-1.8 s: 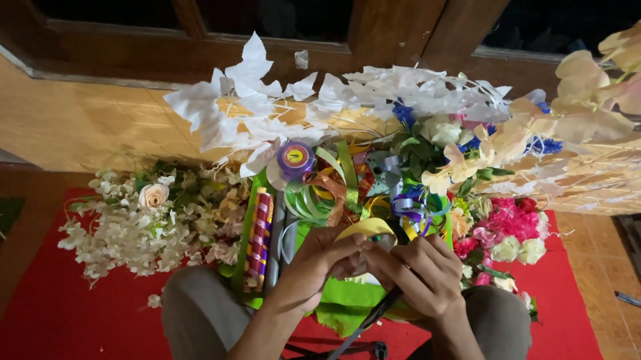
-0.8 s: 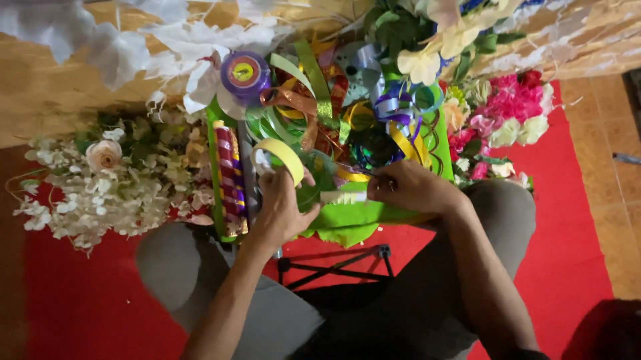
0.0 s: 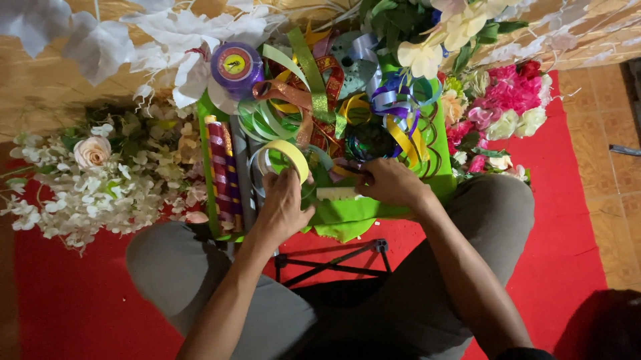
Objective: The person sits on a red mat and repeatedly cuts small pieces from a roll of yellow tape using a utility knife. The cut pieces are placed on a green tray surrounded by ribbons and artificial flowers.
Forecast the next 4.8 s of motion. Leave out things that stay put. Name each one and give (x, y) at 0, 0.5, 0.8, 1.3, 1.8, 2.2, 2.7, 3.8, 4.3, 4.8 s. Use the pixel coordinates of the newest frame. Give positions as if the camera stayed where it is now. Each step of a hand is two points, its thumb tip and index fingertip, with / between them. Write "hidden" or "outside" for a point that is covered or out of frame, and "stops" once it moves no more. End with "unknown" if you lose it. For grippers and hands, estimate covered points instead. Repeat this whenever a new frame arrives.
roll of yellow tape: (279, 164) (270, 158) (272, 158) (276, 120) (289, 138) (292, 143) (296, 142) (309, 139) (316, 138) (301, 144)
knife with black handle: (356, 172) (358, 168) (367, 156) (312, 289) (341, 314) (356, 318) (371, 304) (346, 275) (341, 255) (343, 264)
left hand: (311, 207)/(307, 181) (306, 194)/(297, 174) (296, 185)/(295, 168) (308, 179)/(302, 165) (325, 190)/(332, 192) (327, 194)/(330, 191) (328, 195)/(322, 194) (330, 197)/(331, 184) (334, 193)/(335, 178) (322, 195)/(323, 192)
right hand: (358, 189)/(368, 188) (358, 185)/(364, 181) (364, 170)/(374, 177) (313, 182)/(316, 154) (342, 200)/(337, 177) (345, 213)/(349, 187) (343, 198)/(351, 186) (345, 182)/(357, 155) (360, 164)/(363, 161) (335, 178)/(341, 157)

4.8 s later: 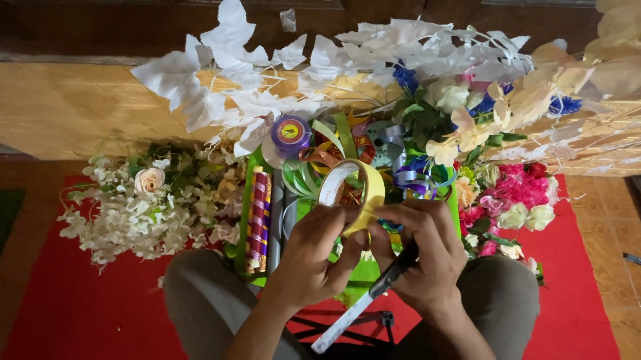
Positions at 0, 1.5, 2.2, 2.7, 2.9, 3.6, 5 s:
roll of yellow tape: (352, 197) (309, 185) (331, 190) (337, 192) (336, 192) (330, 193) (346, 192)
knife with black handle: (372, 294) (365, 224) (353, 219) (352, 220) (352, 220) (351, 225) (348, 276)
left hand: (362, 236)/(361, 236) (272, 232)/(329, 205) (341, 210)/(343, 234) (341, 215)/(334, 249) (337, 216)/(336, 250) (312, 228)/(319, 253) (350, 224)/(366, 227)
right hand: (374, 225)/(380, 211) (388, 234)/(389, 213) (377, 224)/(380, 202) (372, 229)/(378, 200) (371, 232)/(378, 203) (366, 236)/(369, 212) (366, 230)/(375, 210)

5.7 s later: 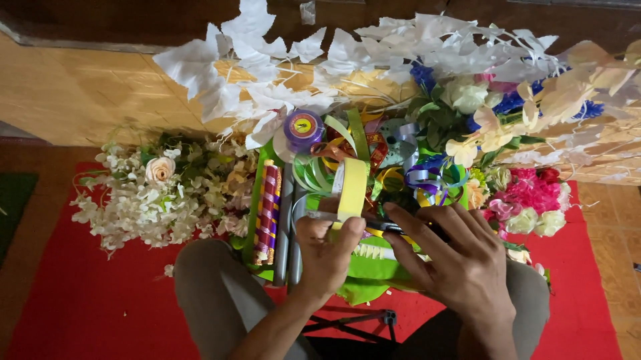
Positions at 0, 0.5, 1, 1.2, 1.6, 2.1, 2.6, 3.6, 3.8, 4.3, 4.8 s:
roll of yellow tape: (351, 190) (356, 191) (346, 191) (370, 203) (376, 215) (368, 209) (317, 182) (316, 183) (315, 182) (357, 188) (354, 186)
knife with black handle: (368, 223) (370, 218) (413, 198) (381, 273) (365, 286) (393, 285) (401, 236) (390, 231) (403, 229) (371, 272) (357, 287)
left hand: (359, 220)/(363, 229) (359, 217)/(353, 249) (355, 214)/(360, 220) (373, 212)/(365, 227) (376, 213)/(370, 218) (355, 176)/(373, 209) (315, 173)/(316, 184) (316, 174)/(322, 189) (312, 174)/(320, 190) (366, 224)/(370, 210) (367, 228)/(367, 216)
right hand: (386, 233)/(392, 208) (390, 229)/(396, 203) (420, 214)/(431, 191) (382, 224)/(387, 219) (386, 222)/(381, 227) (395, 235)/(393, 230) (395, 252)/(405, 253) (390, 250)/(396, 245) (399, 244)/(400, 239) (373, 215)/(378, 201) (377, 224)/(381, 216)

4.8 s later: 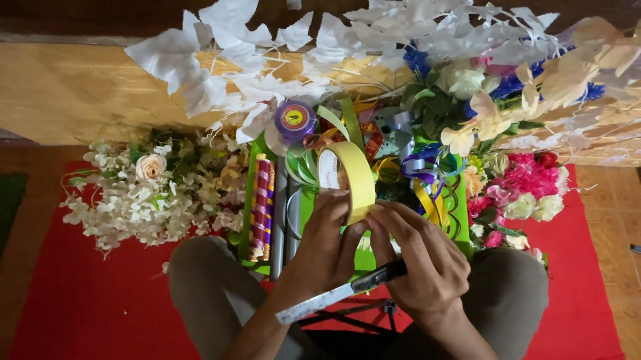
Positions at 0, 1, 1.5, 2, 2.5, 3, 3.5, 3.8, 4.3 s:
roll of yellow tape: (347, 181) (351, 189) (359, 189) (354, 186) stops
knife with black handle: (352, 287) (376, 306) (369, 265) (361, 280) (351, 264) (373, 270) (357, 260) (358, 269) (396, 264)
left hand: (361, 223)/(361, 211) (366, 226)/(355, 241) (375, 234)/(370, 230) (371, 228)/(371, 221) (375, 227)/(378, 208) (373, 225)/(374, 210) (377, 231)/(378, 203) (361, 222)/(364, 213) (373, 227)/(374, 216)
right hand: (371, 220)/(374, 211) (376, 227)/(391, 222) (397, 227)/(394, 224) (383, 222)/(392, 210) (395, 214)/(394, 213) (388, 214)/(392, 204) (396, 215)/(397, 211) (392, 225)/(392, 226) (387, 214)/(393, 210)

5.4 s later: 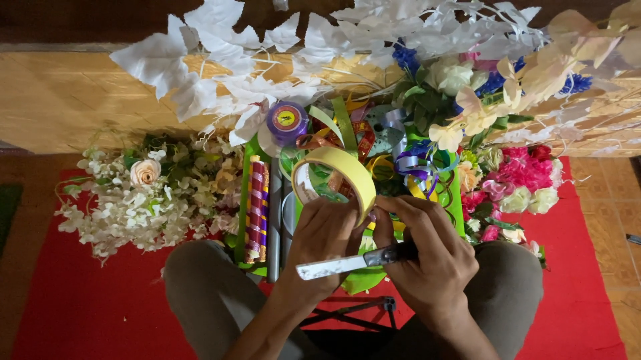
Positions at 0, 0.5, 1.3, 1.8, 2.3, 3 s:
roll of yellow tape: (335, 187) (339, 190) (340, 188) (341, 187) (343, 188) (350, 188)
knife with black handle: (365, 260) (347, 256) (401, 285) (359, 298) (384, 285) (352, 271)
left hand: (364, 225)/(365, 213) (369, 230)/(367, 211) (363, 229)/(359, 221) (358, 227)/(358, 230) (360, 232)/(364, 213) (363, 228)/(369, 215)
right hand: (380, 208)/(380, 202) (395, 214)/(388, 210) (392, 218)/(391, 219) (368, 225)/(370, 221) (371, 222)/(380, 218) (380, 238)/(387, 225)

